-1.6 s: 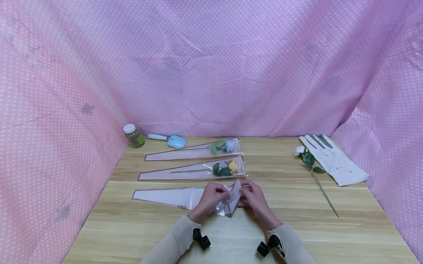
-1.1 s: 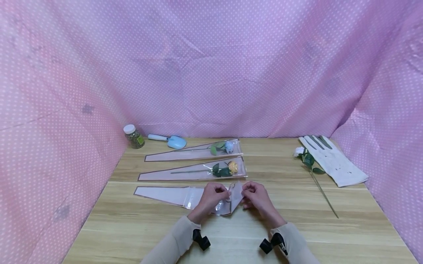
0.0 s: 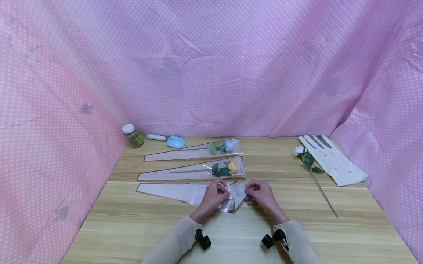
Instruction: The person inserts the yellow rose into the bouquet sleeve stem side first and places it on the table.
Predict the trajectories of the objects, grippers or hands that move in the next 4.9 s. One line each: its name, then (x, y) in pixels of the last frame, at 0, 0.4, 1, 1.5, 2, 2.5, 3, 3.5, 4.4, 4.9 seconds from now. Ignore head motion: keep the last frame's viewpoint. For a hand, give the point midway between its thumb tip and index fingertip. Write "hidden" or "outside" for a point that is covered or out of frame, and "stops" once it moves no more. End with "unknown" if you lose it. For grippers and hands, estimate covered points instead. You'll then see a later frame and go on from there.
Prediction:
right hand: (244, 191) (244, 191) (244, 192) (244, 191) (245, 191) (246, 190) (268, 177) (297, 172) (324, 179) (322, 185)

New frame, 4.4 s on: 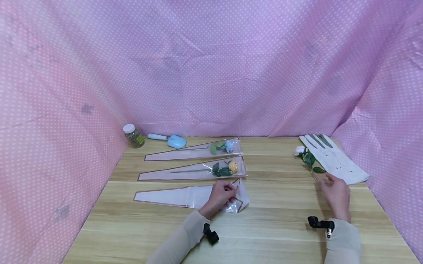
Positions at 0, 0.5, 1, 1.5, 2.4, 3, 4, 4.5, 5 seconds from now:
white rose with stem: (314, 175) (314, 175) (314, 175) (315, 172) (319, 169) (321, 170) (311, 178) (306, 182) (295, 181)
right hand: (325, 179) (323, 185) (321, 186) (318, 184) (316, 179) (316, 178) (300, 182) (296, 184) (288, 182)

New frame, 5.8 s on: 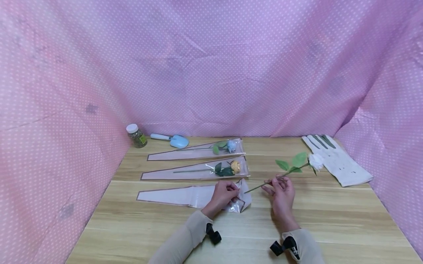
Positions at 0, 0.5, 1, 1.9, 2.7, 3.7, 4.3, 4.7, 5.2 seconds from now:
white rose with stem: (285, 175) (278, 179) (273, 183) (263, 186) (259, 186) (253, 186) (250, 186) (244, 186) (243, 186)
left hand: (238, 194) (239, 194) (242, 193) (241, 190) (242, 190) stops
right hand: (275, 179) (269, 181) (265, 183) (258, 186) (259, 185) (265, 183) (261, 181) (254, 181) (258, 182)

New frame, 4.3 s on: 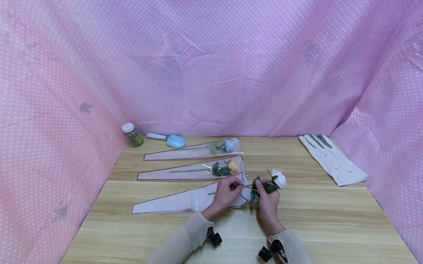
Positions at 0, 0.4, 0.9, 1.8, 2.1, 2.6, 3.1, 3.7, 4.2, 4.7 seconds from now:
clear pink bouquet sleeve: (192, 200) (192, 198) (192, 197) (193, 196) (193, 196) (195, 193) stops
white rose with stem: (248, 186) (241, 186) (240, 186) (238, 186) (236, 186) stops
right hand: (258, 181) (251, 181) (255, 182) (255, 182) (253, 183) (252, 182) (249, 184) (249, 182) stops

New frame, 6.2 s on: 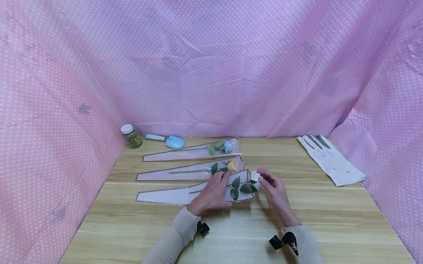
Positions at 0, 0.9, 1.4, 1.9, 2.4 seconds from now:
white rose with stem: (228, 186) (224, 187) (222, 187) (218, 187) (213, 188)
right hand: (258, 176) (256, 182) (255, 182) (253, 185) (249, 189)

